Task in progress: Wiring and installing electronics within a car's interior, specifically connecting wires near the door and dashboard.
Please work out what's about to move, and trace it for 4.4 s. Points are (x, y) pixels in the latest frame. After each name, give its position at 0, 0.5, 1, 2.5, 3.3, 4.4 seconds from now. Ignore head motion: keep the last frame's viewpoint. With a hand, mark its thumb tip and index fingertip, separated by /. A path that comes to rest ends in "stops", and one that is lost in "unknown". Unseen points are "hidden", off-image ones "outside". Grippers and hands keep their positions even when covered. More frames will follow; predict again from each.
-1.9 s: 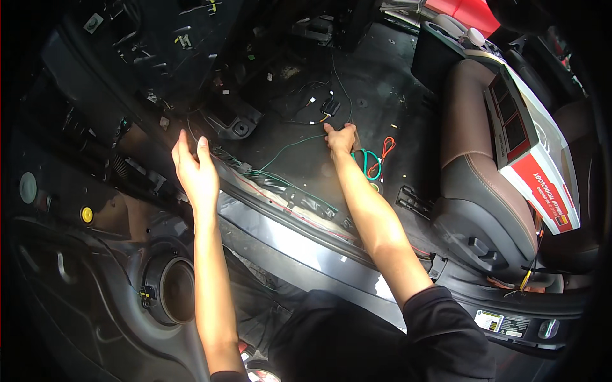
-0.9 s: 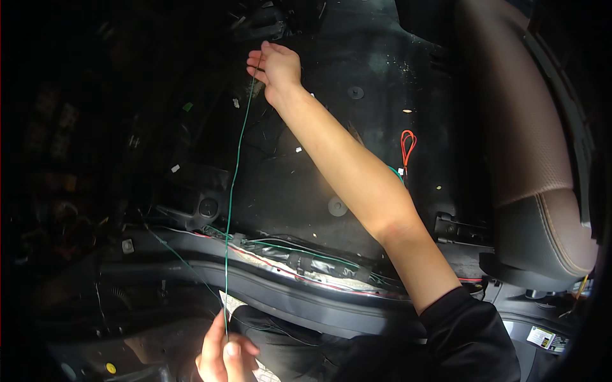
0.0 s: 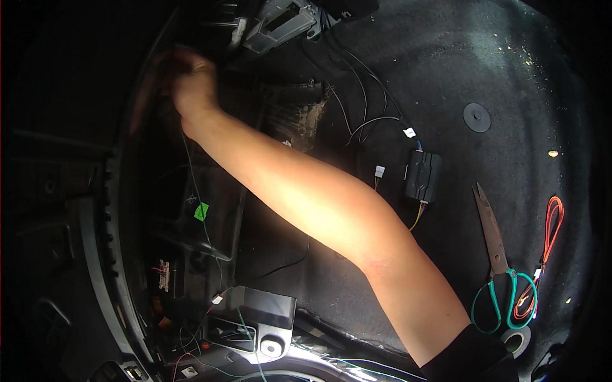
long green wire: (199, 196) (236, 295) outside (302, 330) (347, 346) (346, 254)
left hand: outside/(218, 379) outside outside outside outside (316, 371)/(322, 356)
right hand: (173, 74)/(164, 57) (161, 77)/(156, 67) (146, 135)/(125, 141) (167, 280)/(159, 262) (211, 276)/(203, 259) (236, 265)/(233, 205)

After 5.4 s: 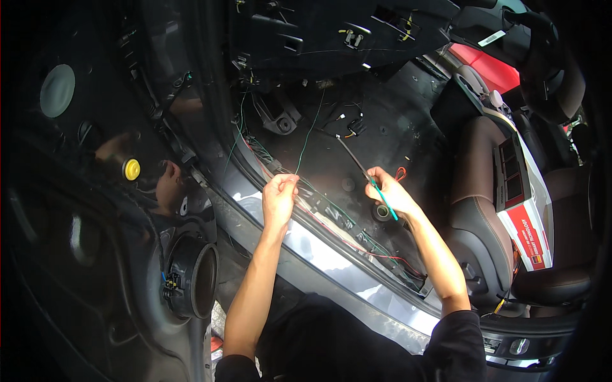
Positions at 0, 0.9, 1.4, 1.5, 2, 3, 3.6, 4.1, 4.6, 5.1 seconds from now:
green-handled scissors: (368, 178) (337, 207) (373, 190) (384, 193) (416, 186) (412, 171) (415, 147) (399, 136) (394, 131) (387, 158)
long green wire: (307, 139) (311, 141) (331, 125) (331, 125) (331, 125) (351, 113) (351, 113) (357, 104) (353, 96) (340, 107)
left hand: (294, 178)/(299, 179) (291, 192)/(290, 192) (243, 359)/(245, 358) (240, 370)/(242, 368) (298, 209)/(308, 200) (372, 147)/(371, 148) (370, 150)/(371, 147) (365, 131)/(366, 137) (361, 127)/(361, 137) (367, 160)/(340, 155)
right hand: (364, 190)/(367, 182) (315, 202)/(328, 207) (377, 194)/(358, 198) (391, 192)/(367, 198) (405, 193)/(379, 195) (388, 202)/(388, 172) (396, 185)/(382, 166) (380, 180)/(367, 149) (379, 179)/(367, 147) (368, 171)/(365, 157)

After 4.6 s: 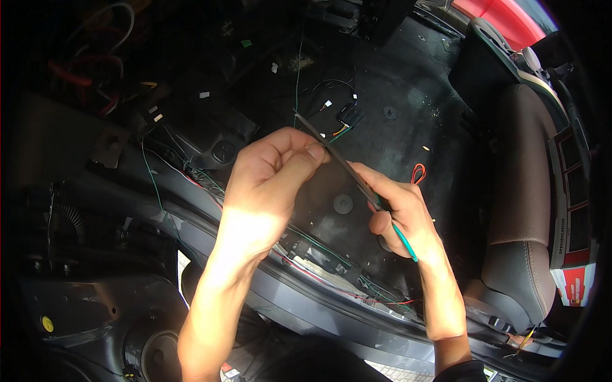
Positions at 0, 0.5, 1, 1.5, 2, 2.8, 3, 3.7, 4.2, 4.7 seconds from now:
green-handled scissors: (365, 189) (358, 210) (375, 226) (368, 255) (351, 224) (391, 186) (380, 192) (377, 296) (394, 285) (373, 270)
long green wire: (297, 88) (289, 109) (267, 121) (263, 127) (264, 128) (294, 157) (282, 175) (281, 101) (269, 116) (273, 129)
left hand: (320, 148)/(327, 162) (351, 189)/(306, 188) (314, 169)/(283, 189) (317, 190)/(308, 188) (346, 190)/(295, 184) (345, 245)/(342, 236) (346, 272)/(340, 261) (295, 182)/(300, 135) (324, 187)/(319, 165) (349, 202)/(309, 194)
right hand: (362, 241)/(350, 166) (352, 210)/(349, 181) (364, 223)/(365, 189) (360, 253)/(366, 207) (344, 216)/(347, 186) (385, 179)/(390, 169) (373, 185)/(383, 170) (366, 292)/(385, 226) (369, 287)/(392, 221) (351, 272)/(373, 217)

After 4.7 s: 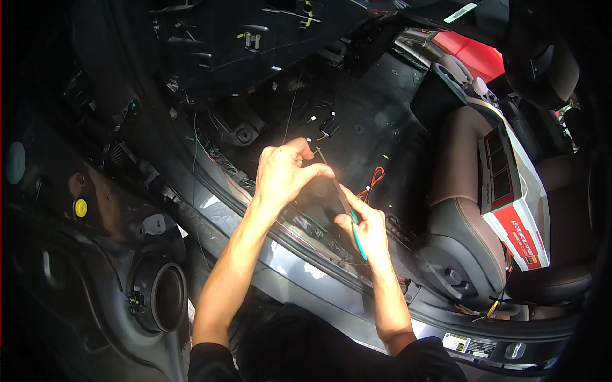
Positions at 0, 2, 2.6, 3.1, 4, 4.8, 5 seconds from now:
green-handled scissors: (345, 202) hidden (315, 181) stops
long green wire: (289, 119) (272, 154) stops
thin green wire: (196, 143) (209, 110) (214, 113) (216, 112) (211, 116) (225, 112) (226, 113)
left hand: (328, 169)/(304, 163) (212, 108)/(213, 105) (211, 118)/(208, 114) (213, 106)/(218, 105) (213, 112)/(212, 112) (224, 111)/(221, 108) (225, 120)/(223, 116)
right hand: (329, 221)/(343, 187) (233, 106)/(232, 99) (228, 123)/(225, 121) (236, 109)/(234, 111) (246, 103)/(242, 108) (244, 109)/(241, 112) (240, 108)/(239, 116)

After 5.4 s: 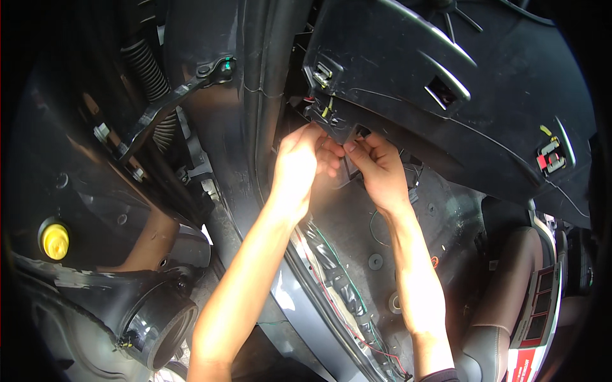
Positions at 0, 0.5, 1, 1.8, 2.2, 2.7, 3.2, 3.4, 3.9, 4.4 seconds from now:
thin green wire: (342, 146) (330, 141) (337, 150) (343, 146) (342, 152) (325, 141) (331, 143) (333, 141) (324, 141) (316, 187)
left hand: (322, 129)/(335, 134) (329, 134)/(330, 130) (327, 138)/(323, 135) (331, 134)/(334, 132) (331, 151)/(333, 147) (320, 157)/(328, 145) (319, 137)/(330, 136) (320, 135)/(336, 139) (323, 125)/(335, 131) (331, 124)/(344, 135)
right hand: (348, 142)/(345, 147) (365, 141)/(363, 141) (350, 144)/(348, 150) (359, 143)/(349, 144) (354, 147)/(347, 151) (341, 150)/(332, 147) (339, 156)/(331, 157) (340, 150)/(331, 154) (342, 131)/(342, 130) (352, 129)/(351, 123)

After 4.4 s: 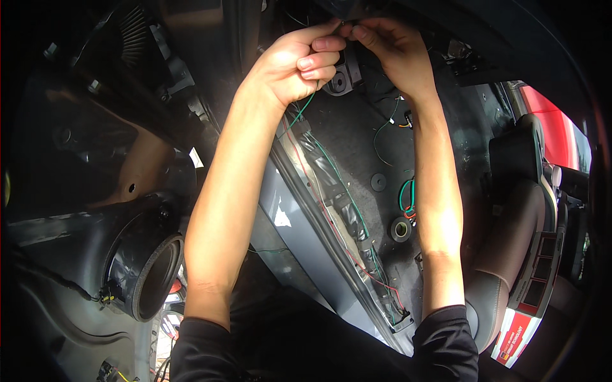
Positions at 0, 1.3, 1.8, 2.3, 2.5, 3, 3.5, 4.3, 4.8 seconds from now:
thin green wire: (314, 91) (330, 28) (330, 34) (343, 36) (333, 36) (315, 46) (291, 58) (271, 89) (282, 92)
left hand: (332, 23)/(346, 34) (320, 22)/(316, 23) (323, 32)/(329, 36) (355, 33)/(341, 27) (329, 21)/(320, 26) (289, 63)/(292, 52) (291, 132)/(294, 150) (275, 157)/(274, 164) (254, 152)/(263, 150)
right hand: (356, 32)/(354, 27) (336, 45)/(337, 42) (332, 52)/(335, 45) (340, 48)/(339, 44) (336, 52)/(336, 46) (335, 102)/(331, 99) (301, 130)/(302, 119) (271, 136)/(266, 129) (288, 144)/(281, 149)

